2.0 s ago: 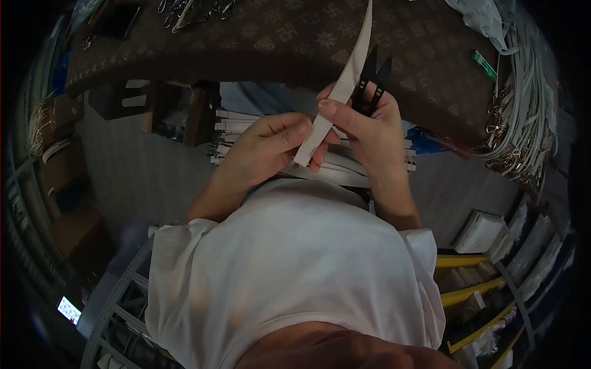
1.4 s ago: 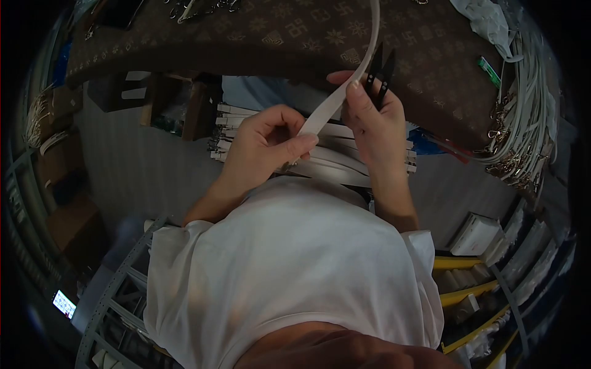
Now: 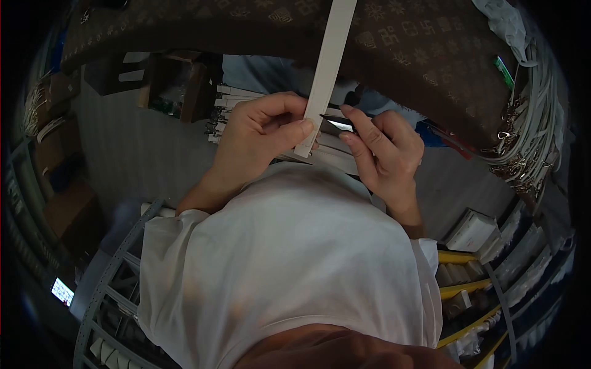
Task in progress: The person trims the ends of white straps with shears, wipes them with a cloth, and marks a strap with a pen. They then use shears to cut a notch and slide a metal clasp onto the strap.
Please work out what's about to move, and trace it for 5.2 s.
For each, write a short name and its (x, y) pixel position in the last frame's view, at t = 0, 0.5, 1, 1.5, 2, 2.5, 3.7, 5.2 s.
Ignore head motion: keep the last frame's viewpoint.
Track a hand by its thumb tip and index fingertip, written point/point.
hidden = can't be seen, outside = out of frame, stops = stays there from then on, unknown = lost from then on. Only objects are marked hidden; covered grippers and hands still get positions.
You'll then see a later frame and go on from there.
black thread snips: (345, 125) (367, 63) (530, 120) (437, 171) (393, 132) (384, 59) (397, 82) (331, 129)
white strap with metal clasps: (335, 39) (358, 12) (382, 99) (344, 118) (344, 118) hidden hidden hidden
white strap with metal clasps: hidden hidden hidden hidden hidden outside (342, 26) (360, 47)
left hand: (309, 124)/(317, 118) (305, 146)/(307, 140) (209, 135)/(213, 127) (229, 90)/(233, 84) outside (328, 107)/(341, 96) (316, 118)/(317, 110) (301, 130)/(311, 114)
right hand: (343, 138)/(348, 109) (322, 73)/(317, 74) (515, 100)/(508, 87) (425, 164)/(414, 171) (386, 117)/(383, 117) (338, 70)/(334, 75) (355, 84)/(359, 70) (330, 146)/(338, 116)

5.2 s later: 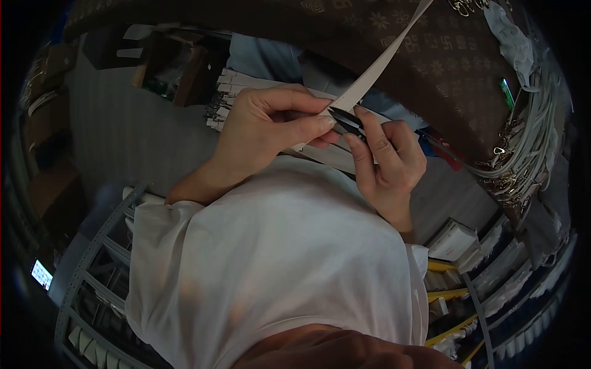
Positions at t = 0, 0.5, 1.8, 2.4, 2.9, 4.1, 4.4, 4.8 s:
black thread snips: (350, 124) (350, 120) (382, 85) (371, 106) (353, 117) (384, 95) (374, 93) (385, 93)
left hand: (322, 120)/(333, 105) (321, 117)/(330, 106) (312, 108)/(327, 107) (310, 106)/(328, 101) (316, 110)/(331, 105) (324, 118)/(339, 110) (321, 114)/(339, 105) (321, 118)/(342, 120)
right hand: (345, 140)/(360, 111) (348, 134)/(362, 108) (348, 84)/(341, 90) (359, 120)/(379, 94) (346, 133)/(365, 105) (356, 95)/(346, 94) (341, 98)/(335, 106) (367, 93)/(348, 98)

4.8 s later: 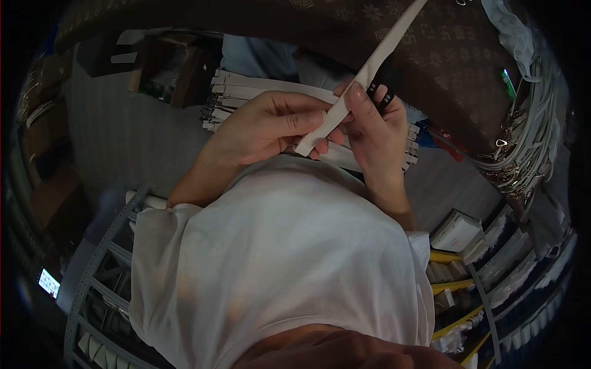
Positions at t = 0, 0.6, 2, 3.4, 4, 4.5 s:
black thread snips: (380, 89) (383, 88) (357, 139) (362, 98) (505, 157) (425, 165)
white strap with metal clasps: (392, 40) (403, 42) (386, 39) (381, 41) (361, 113) (329, 105)
left hand: (316, 118)/(338, 119) (316, 126)/(320, 107) (318, 129)/(329, 121) (316, 128)/(325, 124) (212, 110)/(218, 102) (243, 63)/(247, 52)
right hand: (362, 90)/(342, 96) (360, 89)/(345, 91) (350, 150)/(370, 117) (321, 114)/(323, 109) (500, 142)/(490, 129) (414, 160)/(405, 164)

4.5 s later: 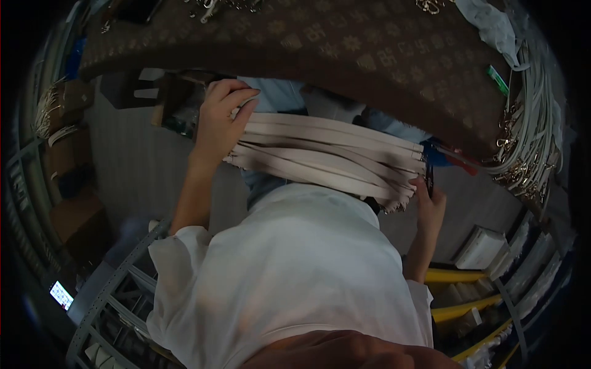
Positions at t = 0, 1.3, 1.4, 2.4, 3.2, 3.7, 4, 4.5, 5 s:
black thread snips: (429, 179) (385, 54) (381, 59) (327, 106) (318, 106) (329, 103) (322, 100) (314, 100) (312, 100)
white strap with metal clasps: hidden (373, 29) (370, 34) (358, 17) (350, 8) (365, 8) (361, 5) (344, 1) (336, 3)
left hand: (252, 101)/(253, 92) (313, 135)/(326, 125) (313, 127)/(329, 120) (294, 123)/(306, 119) (286, 123)/(299, 116) (281, 119)/(299, 108) (278, 117)/(298, 102) (277, 115)/(292, 102) (276, 119)/(291, 106)
right hand: (418, 176)/(411, 181) (351, 61)/(343, 66) (350, 65)/(341, 71) (341, 124)/(323, 88) (335, 122)/(318, 90) (344, 119)/(330, 79) (336, 117)/(322, 79) (330, 115)/(311, 77) (330, 115)/(308, 77)

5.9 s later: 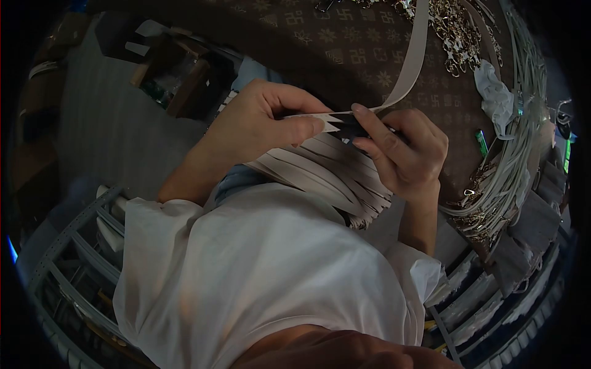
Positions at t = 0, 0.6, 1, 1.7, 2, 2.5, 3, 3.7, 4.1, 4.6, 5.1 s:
black thread snips: (350, 125) (347, 125) (345, 124) (390, 128) (381, 126) (388, 139) (353, 158) (354, 158) (353, 158) (352, 158) (371, 154)
white strap with metal clasps: (416, 55) (414, 53) (412, 55) (419, 74) (388, 82) (377, 87) (372, 89) stops
left hand: (321, 126)/(330, 120) (321, 126)/(330, 120) (319, 128)/(330, 123) (333, 151)/(342, 169) (335, 175)/(339, 173) (330, 161)/(340, 155) (328, 160)/(335, 156) (329, 158)/(335, 156) (331, 161)/(338, 157) (328, 159)/(335, 157) (330, 155)/(340, 145)
right hand: (357, 144)/(361, 110) (356, 141)/(358, 109) (356, 140)/(357, 111) (367, 128)/(354, 128) (363, 128)/(351, 131) (371, 138)/(368, 129) (348, 171)/(362, 150) (349, 170)/(364, 149) unknown

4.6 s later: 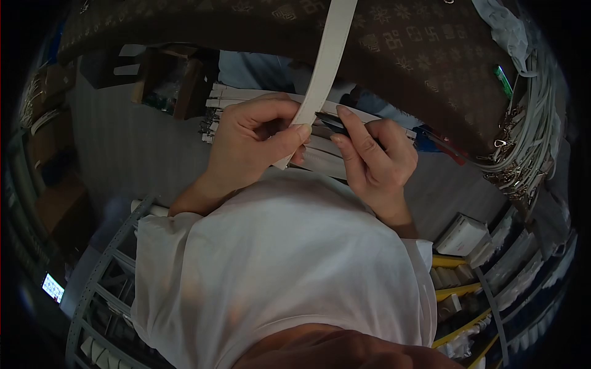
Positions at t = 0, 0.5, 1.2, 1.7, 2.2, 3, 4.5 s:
black thread snips: (335, 124) (358, 113) (339, 114) (356, 112) (359, 45) (448, 177) (399, 33)
white strap with metal clasps: (333, 39) (337, 38) (336, 37) (340, 38) (336, 30) (333, 135) hidden
left hand: (303, 131)/(312, 127) (304, 127)/(316, 111) (302, 128)/(315, 110) (306, 126)/(318, 110) (301, 143)/(311, 136) (222, 112)/(226, 105) (309, 129)/(315, 111)
right hand: (334, 141)/(342, 112) (352, 131)/(365, 103) (337, 131)/(347, 102) (345, 122)/(360, 95) (321, 52)/(316, 62) (444, 170)/(433, 165) (360, 36)/(358, 49)

